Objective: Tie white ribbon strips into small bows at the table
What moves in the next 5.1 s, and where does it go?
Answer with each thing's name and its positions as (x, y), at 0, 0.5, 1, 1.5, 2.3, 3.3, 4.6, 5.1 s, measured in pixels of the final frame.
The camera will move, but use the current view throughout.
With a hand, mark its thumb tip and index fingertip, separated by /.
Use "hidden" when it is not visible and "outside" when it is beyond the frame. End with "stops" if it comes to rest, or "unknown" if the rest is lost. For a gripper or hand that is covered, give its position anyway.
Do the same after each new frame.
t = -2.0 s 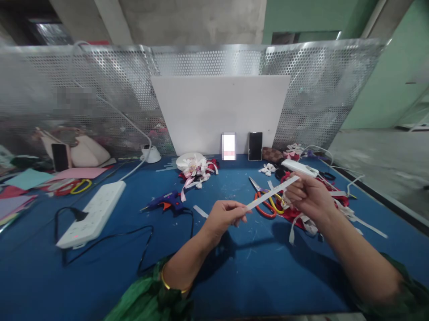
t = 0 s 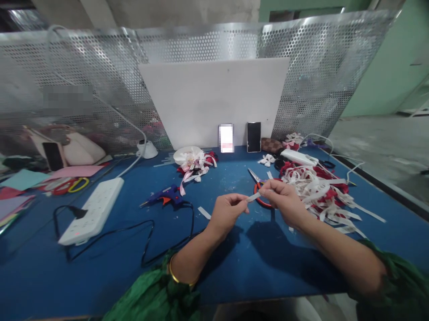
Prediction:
white ribbon strip: (254, 196) (253, 200) (252, 199) (255, 201) (251, 200) (251, 205) (252, 194) (264, 188)
right hand: (260, 191)/(264, 199) (258, 195)/(263, 202) (259, 198)/(256, 200) (266, 198)/(257, 197) (256, 200)/(253, 201) (256, 201)/(254, 205) (258, 196)/(252, 196) (277, 173)/(285, 183)

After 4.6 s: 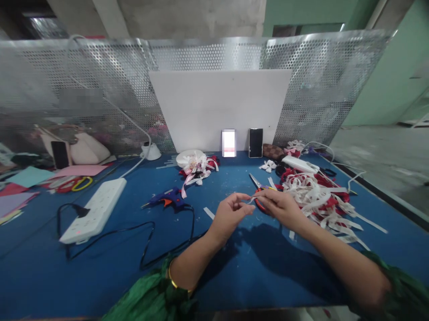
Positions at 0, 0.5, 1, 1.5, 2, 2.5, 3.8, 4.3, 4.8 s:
white ribbon strip: (253, 199) (265, 194) (256, 205) (262, 192) (257, 209) (260, 197) (272, 229) stops
white power bank: (300, 165) (300, 165) (300, 165) (300, 165) (300, 165) (300, 165) hidden (226, 198) (232, 200)
white charging cable: (327, 147) (327, 147) (327, 147) (327, 147) (327, 147) (327, 147) (327, 147) (327, 147) (302, 179)
left hand: (255, 205)/(253, 203) (253, 206)/(258, 214) (251, 203)/(257, 212) (251, 203)/(256, 210) (256, 209)/(259, 217) (240, 193)/(243, 203) (256, 206)/(256, 202) (232, 192)/(237, 189) (230, 192)/(236, 190)
right hand: (259, 201)/(253, 201) (279, 179)/(286, 189) (257, 208)/(247, 204) (274, 183)/(272, 187) (257, 205)/(261, 213) (262, 195)/(267, 204) unknown

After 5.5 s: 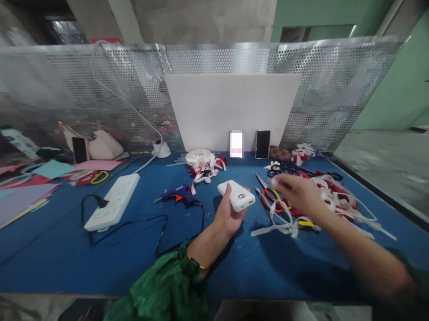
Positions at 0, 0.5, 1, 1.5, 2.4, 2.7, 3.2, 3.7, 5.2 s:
white ribbon strip: (276, 227) (276, 227) (276, 227) (276, 227) (269, 225) (267, 229) (265, 215) (255, 211) (254, 197)
white power bank: (237, 194) (232, 193) (232, 193) (234, 191) (307, 165) (311, 167) stops
white charging cable: (282, 212) (268, 227) (262, 217) (260, 199) (260, 199) (260, 199) (316, 168) (353, 187) (353, 187)
left hand: (229, 184)/(236, 186) (236, 188)/(237, 184) (241, 191)/(236, 184) (242, 189)/(237, 183) (266, 233)/(259, 228) (257, 228)/(256, 231) (249, 208)/(251, 209) (252, 194)/(249, 199) (259, 200)/(257, 184)
right hand: (277, 183)/(276, 182) (257, 209)/(257, 207) (257, 208)/(258, 209) (251, 213)/(255, 194) (305, 169)/(313, 167) (266, 214)/(272, 214) (315, 159)/(316, 164) (253, 199)/(250, 184) (263, 194)/(259, 195)

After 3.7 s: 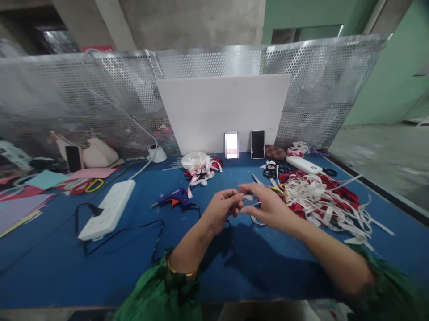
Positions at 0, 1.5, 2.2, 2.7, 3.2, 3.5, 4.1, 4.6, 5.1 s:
white ribbon strip: (251, 210) (248, 196) (243, 191) (251, 203) (261, 202) (260, 202) (248, 191) (245, 196) (252, 197)
left hand: (246, 193)/(244, 199) (252, 200)/(251, 184) (241, 189)/(229, 167) (246, 202)/(246, 178) (252, 214)/(261, 194) (257, 222)/(266, 199) (250, 204)/(247, 177) (243, 193)/(233, 169) (246, 204)/(249, 181)
right hand: (248, 199)/(244, 184) (257, 193)/(254, 194) (251, 203)/(250, 204) (254, 205)/(248, 203) (261, 195)/(259, 199) (263, 190)/(262, 192) (257, 194)/(257, 198) (249, 206)/(249, 209) (254, 201)/(253, 205)

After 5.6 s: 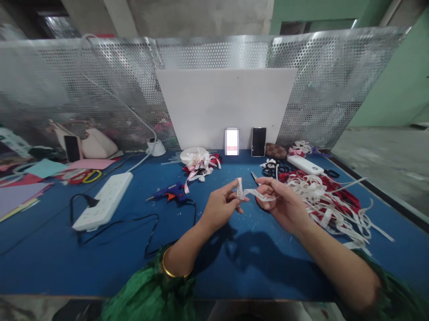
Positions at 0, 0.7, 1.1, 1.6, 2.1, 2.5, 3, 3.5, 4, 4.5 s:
white ribbon strip: (244, 192) (239, 206) (242, 204) (248, 210) (251, 201) (250, 208) (246, 208) (248, 208) (250, 205) (250, 198)
left hand: (242, 201)/(242, 178) (242, 205)/(242, 184) (244, 208)/(246, 186) (248, 210)/(249, 188) (246, 212)/(250, 189) (252, 218)/(262, 198) (249, 217)/(262, 202) (251, 216)/(261, 199) (255, 219)/(261, 193) (254, 212)/(257, 189)
right hand: (270, 184)/(259, 183) (255, 201)/(247, 195) (246, 217)/(238, 216) (254, 206)/(247, 209) (266, 188)/(265, 189) (252, 203)/(249, 205) (250, 211)/(250, 209) (256, 210)/(246, 205) (250, 206)/(240, 199) (259, 191)/(263, 194)

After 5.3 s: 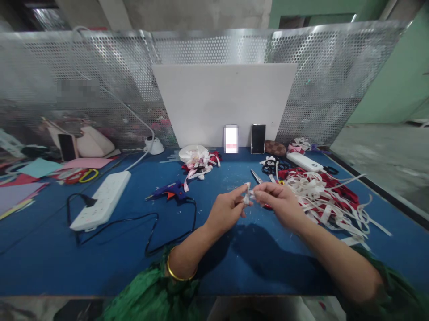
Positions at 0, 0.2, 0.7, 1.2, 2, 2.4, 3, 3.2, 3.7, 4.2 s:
left hand: (246, 206)/(250, 184) (246, 208)/(252, 187) (251, 211)/(256, 191) (251, 214)/(257, 190) (257, 209)/(256, 186) (257, 209)/(256, 185) (251, 201)/(247, 180) (252, 206)/(251, 185) (251, 206)/(251, 188) (248, 201)/(254, 190)
right hand: (257, 192)/(255, 195) (250, 203)/(244, 203) (253, 203)/(251, 205) (246, 211)/(241, 203) (252, 199)/(247, 194) (248, 202)/(250, 204) (261, 186)/(260, 194) (263, 185)/(262, 197) (259, 193)/(262, 206) (253, 204)/(246, 205)

